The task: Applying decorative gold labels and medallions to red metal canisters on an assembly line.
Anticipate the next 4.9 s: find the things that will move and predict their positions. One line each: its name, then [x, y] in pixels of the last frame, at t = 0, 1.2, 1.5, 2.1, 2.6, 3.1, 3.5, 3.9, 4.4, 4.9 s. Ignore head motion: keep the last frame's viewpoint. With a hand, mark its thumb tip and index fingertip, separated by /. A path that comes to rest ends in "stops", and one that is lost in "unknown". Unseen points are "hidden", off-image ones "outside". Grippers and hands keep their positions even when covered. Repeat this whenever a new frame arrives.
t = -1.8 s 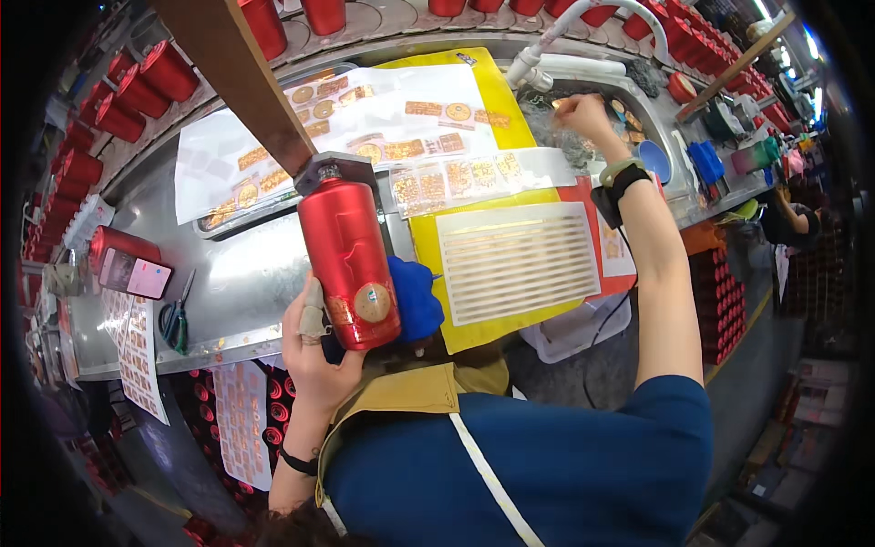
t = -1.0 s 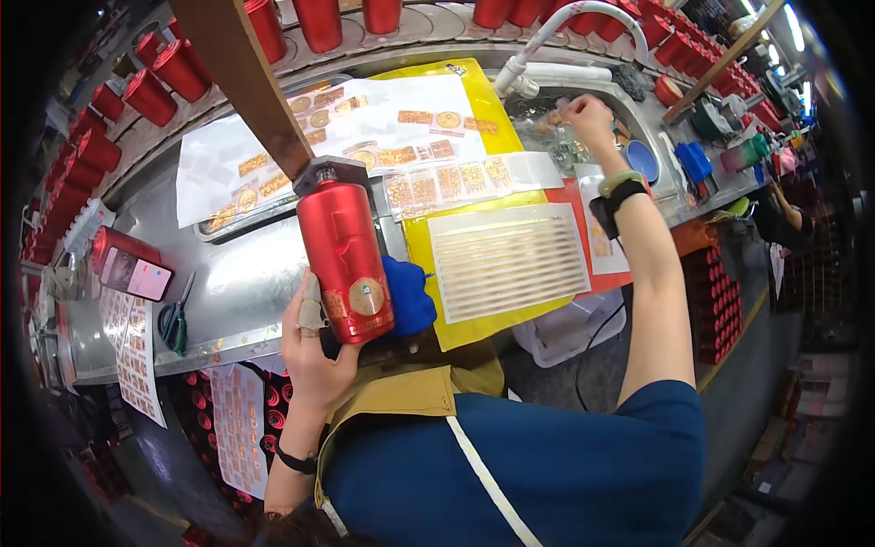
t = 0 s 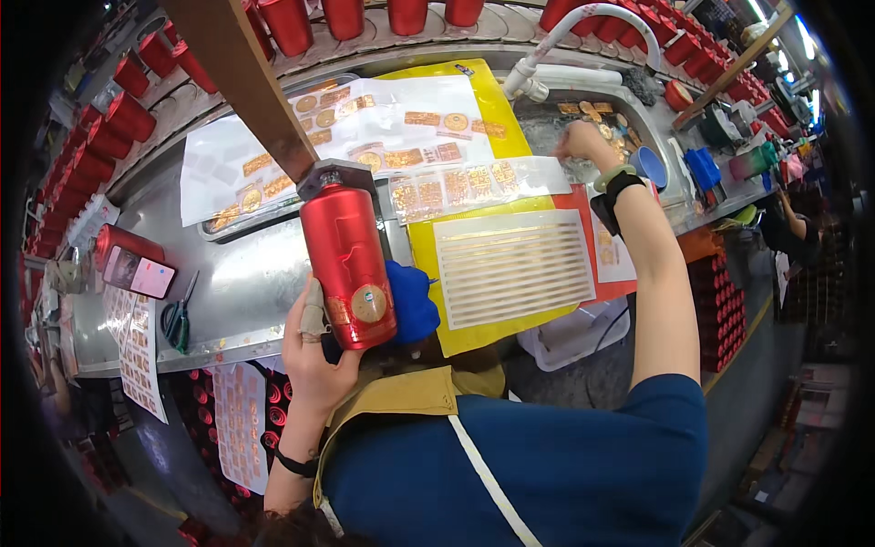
gold character decal: hidden [566, 170] [526, 205] [486, 278] [467, 295] [464, 297] [458, 295] [446, 297] [432, 285] [427, 309]
dark green squeegee card: hidden [643, 187] [600, 196] [539, 252] [539, 270] [542, 278] [544, 285] [538, 294] [550, 300] [631, 202]
left hand: [352, 333]/[319, 284] [513, 195]/[507, 153] [492, 238]/[490, 189] [472, 271]/[468, 232] [470, 286]/[456, 263] [470, 293]/[464, 251] [471, 292]/[462, 258] [469, 308]/[454, 270] [456, 283]/[449, 244] [444, 303]/[433, 252]
right hand: [561, 152]/[568, 146] [590, 154]/[572, 145] [562, 189]/[555, 170] [500, 267]/[479, 218] [487, 288]/[487, 286] [489, 295]/[488, 294] [488, 303]/[486, 299] [484, 310]/[486, 308] [494, 313]/[494, 304] [624, 160]/[613, 177]

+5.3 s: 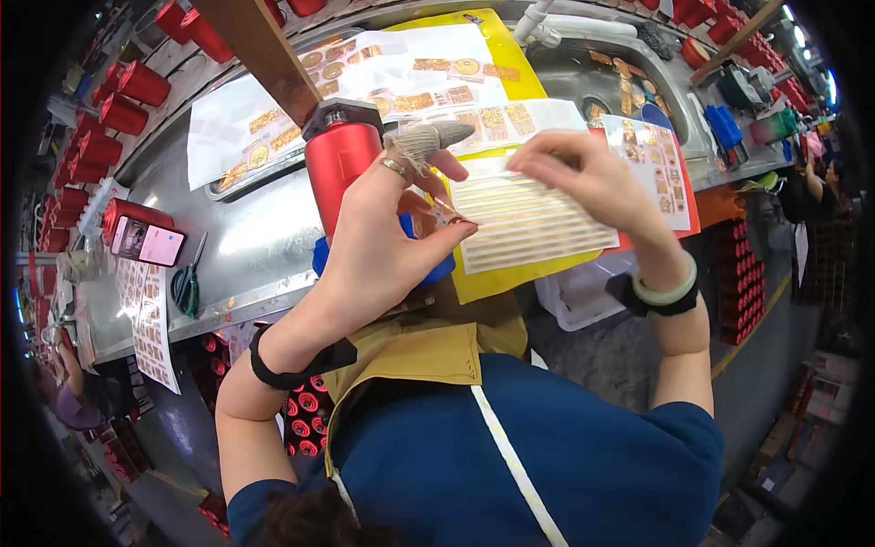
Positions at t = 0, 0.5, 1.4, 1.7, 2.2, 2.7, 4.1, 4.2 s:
gold character decal: [437, 208] [421, 207] [410, 226] [413, 238] [406, 205] [578, 90] [358, 194] [360, 193]
dark green squeegee card: [617, 159] [498, 191] [475, 207] [477, 216] [474, 189] hidden [402, 148] [405, 149]
left hand: [464, 231]/[462, 146] [417, 223]/[400, 137] [390, 195]/[380, 141] [384, 185]/[381, 161] [381, 193]/[375, 134] [384, 228]/[326, 168] [381, 240]/[338, 167] [382, 238]/[339, 165]
right hand: [523, 166]/[520, 164] [439, 219]/[448, 213] [419, 235]/[430, 225] [420, 242]/[428, 232] [417, 219]/[413, 181] [580, 78]/[573, 71] [372, 171]/[353, 162] [372, 168]/[354, 158]

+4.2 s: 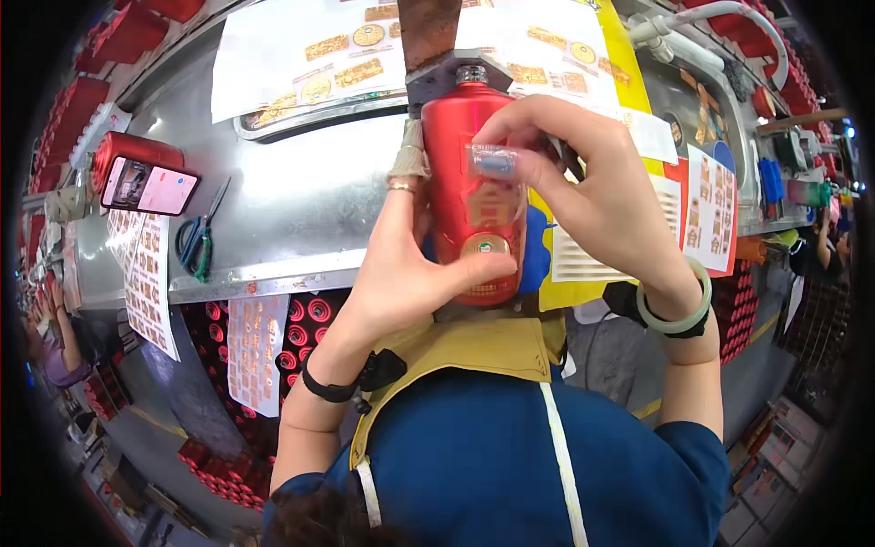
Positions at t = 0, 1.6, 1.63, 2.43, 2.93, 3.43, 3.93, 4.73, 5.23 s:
gold character decal: [492, 191] [479, 170] [479, 171] [479, 172] [481, 170] [480, 179] stops
dark green squeegee card: [565, 157] [553, 130] [553, 130] [551, 130] [553, 128] [558, 164] [559, 164] [558, 160] [553, 72]
left hand: [506, 251]/[447, 138] [499, 199]/[442, 129] [499, 199]/[443, 129] [498, 204]/[442, 128] [499, 203]/[445, 134] [461, 146]/[426, 98] [447, 142]/[424, 99] [458, 145]/[426, 97] [484, 168]/[425, 108]
right hand: [513, 164]/[491, 145] [483, 132]/[490, 127] [483, 132]/[491, 127] [480, 132]/[490, 128] [480, 128]/[487, 121] [498, 146]/[508, 105] [492, 149]/[507, 107] [485, 151]/[506, 106] [550, 83]/[532, 43]

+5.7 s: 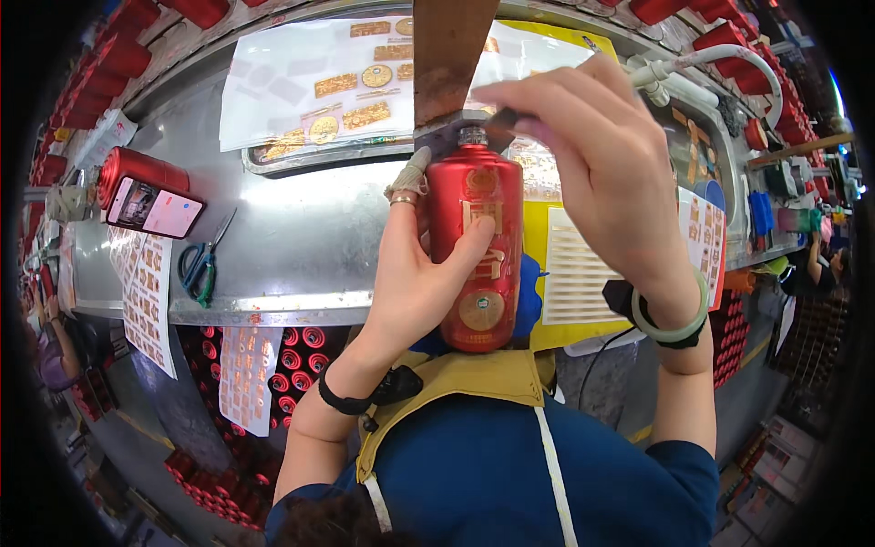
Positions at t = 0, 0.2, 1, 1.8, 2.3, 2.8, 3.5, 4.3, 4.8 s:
gold character decal: [483, 231] [484, 231] [461, 221] [458, 220] [464, 225] [475, 222] [474, 221] stops
dark green squeegee card: [506, 123] [503, 136] [543, 239] [542, 225] [548, 231] [544, 235] stops
left hand: [488, 224]/[435, 156] [490, 225]/[436, 157] [470, 226]/[443, 170] [510, 259]/[455, 185] [490, 267]/[443, 184] [465, 249]/[439, 176] [464, 245]/[442, 182] [452, 230]/[439, 180] [463, 238]/[445, 181]
right hand: [537, 130]/[490, 106] [539, 143]/[497, 124] [488, 244]/[513, 180] [491, 217]/[505, 177] [502, 218]/[505, 181] [488, 244]/[504, 180] [488, 243]/[506, 180] [493, 243]/[510, 173] [496, 258]/[512, 174]

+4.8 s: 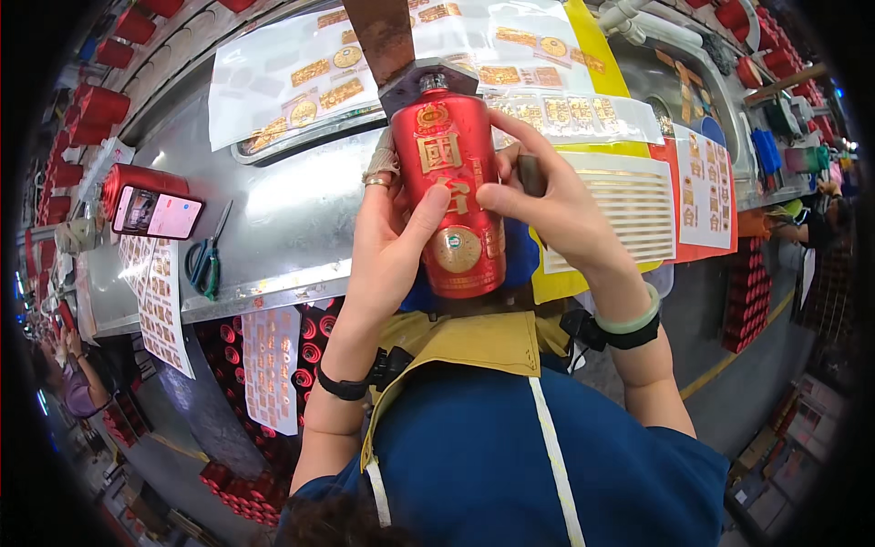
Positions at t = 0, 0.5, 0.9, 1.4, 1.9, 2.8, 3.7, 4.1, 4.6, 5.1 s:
gold character decal: [442, 170] [441, 168] [452, 166] [455, 168] [455, 168] [445, 136] [450, 169] [437, 170] stops
dark green squeegee card: [530, 175] [527, 177] [530, 176] [531, 178] [519, 92] [406, 182] [437, 292] [458, 314] [588, 188] [573, 186]
left hand: [436, 183]/[416, 137] [433, 182]/[421, 140] [424, 182]/[415, 149] [431, 151]/[405, 111] [395, 145]/[399, 115] [386, 184]/[391, 150] [353, 195]/[410, 161] [369, 190]/[415, 159] [495, 281]/[475, 199] [481, 278]/[465, 197]
right hand: [474, 200]/[484, 122] [470, 207]/[484, 120] [478, 202]/[481, 126] [479, 204]/[483, 127] [521, 107]/[525, 42] [458, 204]/[431, 192] [473, 272]/[437, 276] [500, 299]/[468, 315] [585, 189]/[608, 158] [576, 182]/[591, 153]

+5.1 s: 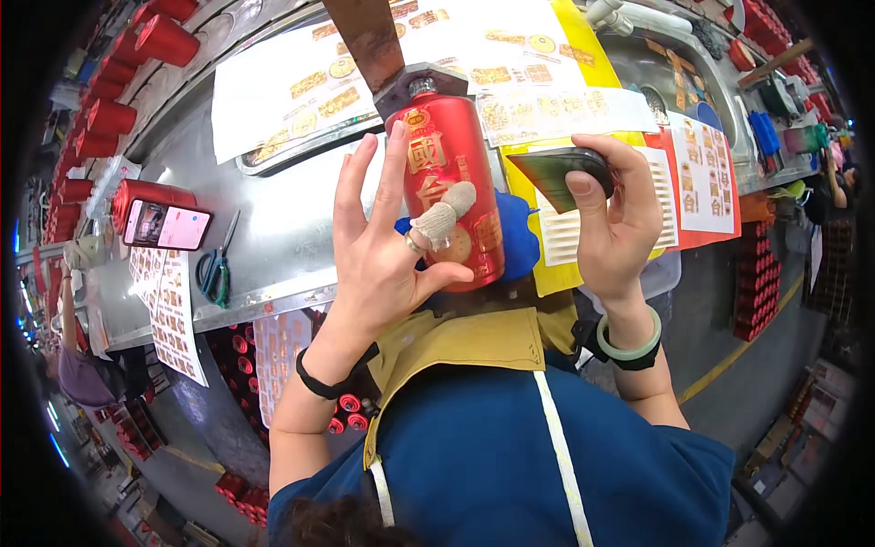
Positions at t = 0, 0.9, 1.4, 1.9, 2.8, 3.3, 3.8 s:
gold character decal: [428, 168] [430, 167] [466, 160] [460, 169] [449, 164] [451, 164] [440, 162]
dark green squeegee card: [563, 175] [510, 151] [447, 115] [427, 146] [511, 65] [599, 151] [591, 168]
left hand: [481, 271]/[462, 194] [473, 272]/[402, 183] [474, 269]/[398, 191] [470, 268]/[405, 193] [470, 238]/[403, 143] [462, 206]/[431, 131] [485, 279]/[471, 172]
right hand: [565, 171]/[578, 141] [519, 163]/[515, 140] [469, 142]/[454, 128] [468, 163]/[443, 161] [516, 56]/[518, 23] [605, 136]/[607, 110] [597, 158]/[599, 130]

